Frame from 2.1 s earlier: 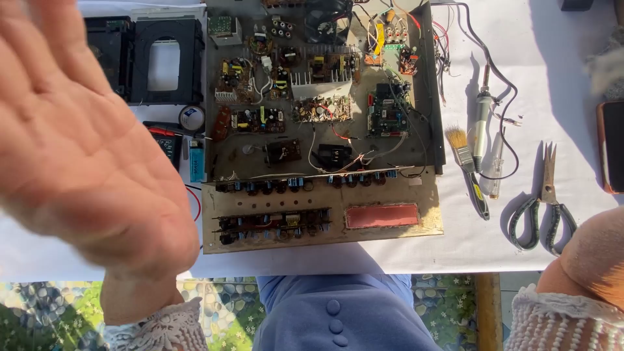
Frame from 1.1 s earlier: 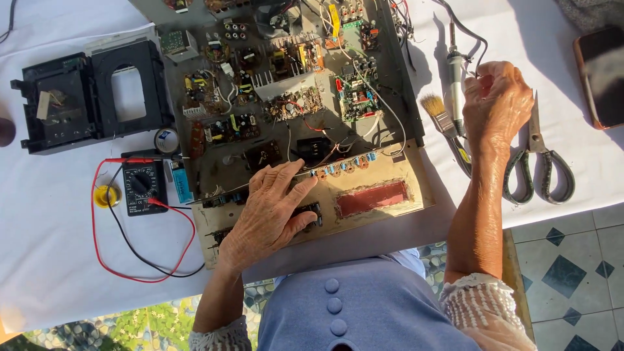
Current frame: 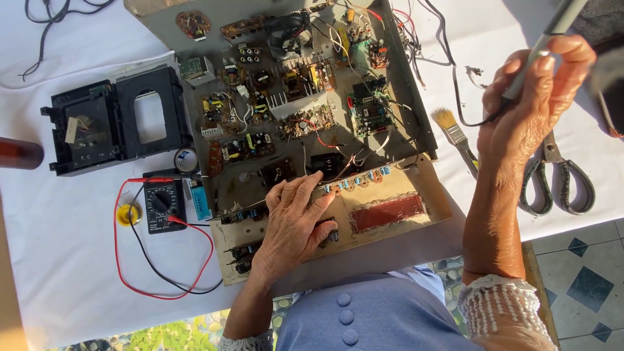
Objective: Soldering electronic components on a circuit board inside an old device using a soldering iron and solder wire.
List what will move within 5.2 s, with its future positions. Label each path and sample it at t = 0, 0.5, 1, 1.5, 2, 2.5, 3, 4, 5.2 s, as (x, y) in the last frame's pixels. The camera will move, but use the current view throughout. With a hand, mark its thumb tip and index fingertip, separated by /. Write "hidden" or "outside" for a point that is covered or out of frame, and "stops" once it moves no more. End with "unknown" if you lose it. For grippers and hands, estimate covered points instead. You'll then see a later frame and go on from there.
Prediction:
grey and white soldering iron: hidden hidden (360, 25) (259, 16) (274, 14) outside (398, 33) (408, 84) outside
left hand: (336, 221)/(330, 195) (334, 223)/(330, 200) (339, 221)/(331, 200) (340, 219)/(330, 199) (284, 208)/(272, 190) (279, 202)/(281, 195) (219, 186)/(201, 169) (217, 186)/(215, 177) (213, 185)/(199, 176)
right hand: (540, 55)/(542, 54) (445, 96)/(448, 69) outside/(451, 15) outside/(261, 2) (300, 11)/(282, 7) outside (423, 39)/(436, 37) (417, 95)/(420, 89) (375, 37)/(384, 13)

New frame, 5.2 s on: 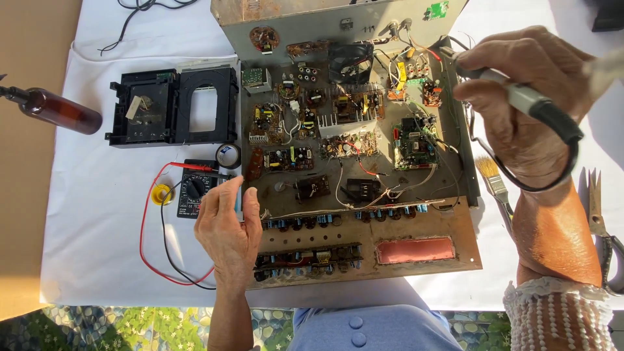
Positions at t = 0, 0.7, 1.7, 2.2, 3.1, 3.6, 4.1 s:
grey and white soldering iron: (502, 83) (408, 55) (376, 79) (339, 94) (301, 35) (297, 57) (310, 65)
left hand: (255, 189)/(245, 178) (345, 133)/(314, 93) (361, 106)/(345, 90) (320, 120)/(319, 92) (205, 112)/(200, 97) (261, 145)/(259, 131) (261, 142)/(257, 133)
right hand: (456, 88)/(464, 65) (385, 77)/(389, 54) (394, 65)/(360, 68) (328, 94)/(318, 92) (309, 23)/(309, 23) (329, 26)/(295, 41) (308, 40)/(309, 61)

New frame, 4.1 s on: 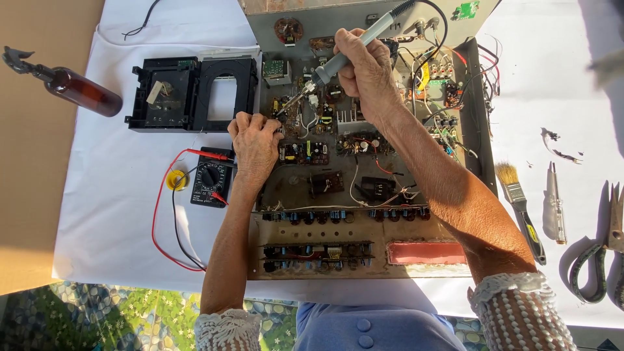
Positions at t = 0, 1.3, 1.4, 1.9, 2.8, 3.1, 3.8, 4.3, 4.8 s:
grey and white soldering iron: (341, 60) (344, 56) (345, 57) (333, 73) (335, 73) (338, 67) (334, 74) (328, 86) (327, 98)
left hand: (280, 135)/(277, 127) (303, 152)/(302, 144) (305, 152)/(303, 143) (291, 149)/(293, 137) (296, 152)/(299, 141) (297, 152)/(299, 141) (300, 158)/(298, 141) stops
right hand: (342, 35)/(340, 56) (354, 33)/(337, 52) (353, 34)/(337, 53) (317, 68)/(323, 77) (318, 71)/(316, 81) (315, 82)/(322, 80) (307, 99)/(315, 99) (312, 116)/(319, 111) (310, 123)/(314, 114)

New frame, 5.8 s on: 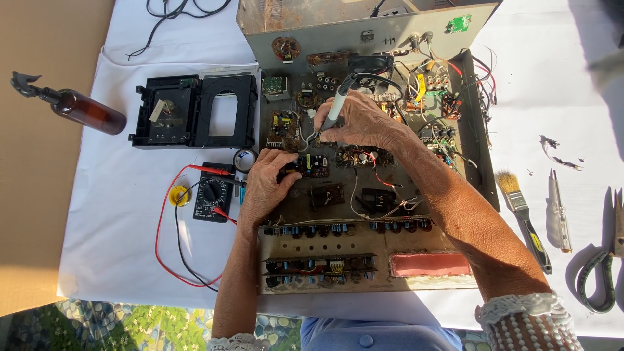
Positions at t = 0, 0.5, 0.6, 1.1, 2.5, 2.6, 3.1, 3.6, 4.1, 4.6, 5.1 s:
grey and white soldering iron: (333, 113) (336, 110) (336, 109) (336, 99) (339, 92) (339, 92) (341, 87) (337, 90) (346, 85) (333, 100) (332, 102)
left hand: (301, 172)/(298, 156) (300, 174)/(298, 157) (299, 173)/(298, 156) (299, 173)/(298, 156) (299, 173)/(298, 155) (299, 173)/(298, 155) (299, 173)/(298, 156) (298, 169)/(297, 156) (309, 146)/(307, 137) (310, 143)/(306, 141) (309, 142)/(304, 144)
right hand: (314, 140)/(319, 128) (316, 139)/(322, 128) (316, 138)/(321, 127) (316, 121)/(320, 116) (320, 111)/(327, 110) (321, 111)/(326, 108) (324, 110)/(327, 107) (318, 112)/(324, 110) (320, 102)/(328, 101) (313, 113)/(319, 110) (312, 115)/(314, 109)

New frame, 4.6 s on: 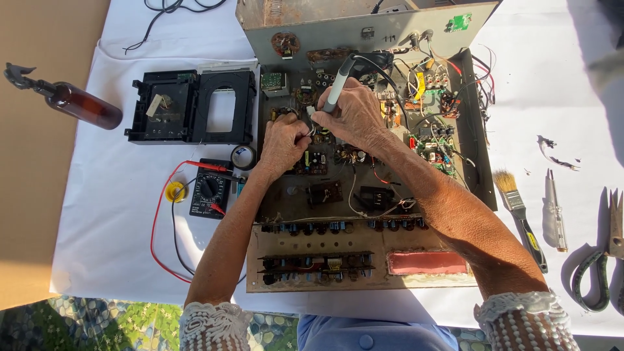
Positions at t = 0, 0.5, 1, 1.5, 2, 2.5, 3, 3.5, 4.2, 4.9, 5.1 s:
grey and white soldering iron: (333, 97) (333, 99) (332, 99) (331, 99) (332, 98) (328, 103) (328, 103) (335, 95) (328, 106) stops
right hand: (314, 109)/(320, 107) (312, 111)/(315, 105) (312, 115)/(313, 104) (312, 114)/(312, 107) (314, 114)/(315, 109) (303, 117)/(315, 119) (308, 119)/(317, 115) (315, 109)/(325, 116) (308, 120)/(308, 113) (307, 124)/(316, 126) (310, 130)/(314, 121)

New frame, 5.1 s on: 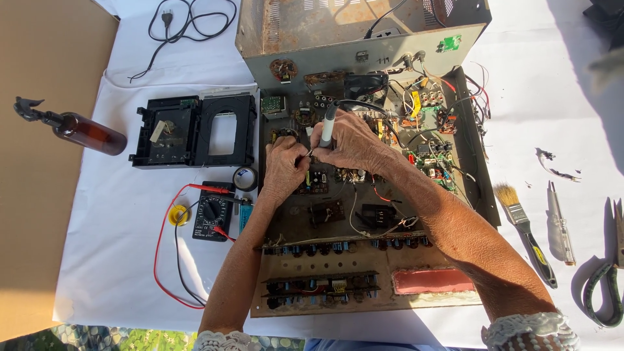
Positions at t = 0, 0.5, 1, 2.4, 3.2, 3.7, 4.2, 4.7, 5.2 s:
left hand: (309, 157)/(304, 160) (310, 158)/(304, 161) (314, 158)/(304, 160) (316, 160)/(304, 162) (314, 161)/(305, 160) (313, 177)/(313, 173) (386, 211)/(387, 196) (377, 194)/(375, 189) (373, 214)/(365, 212)

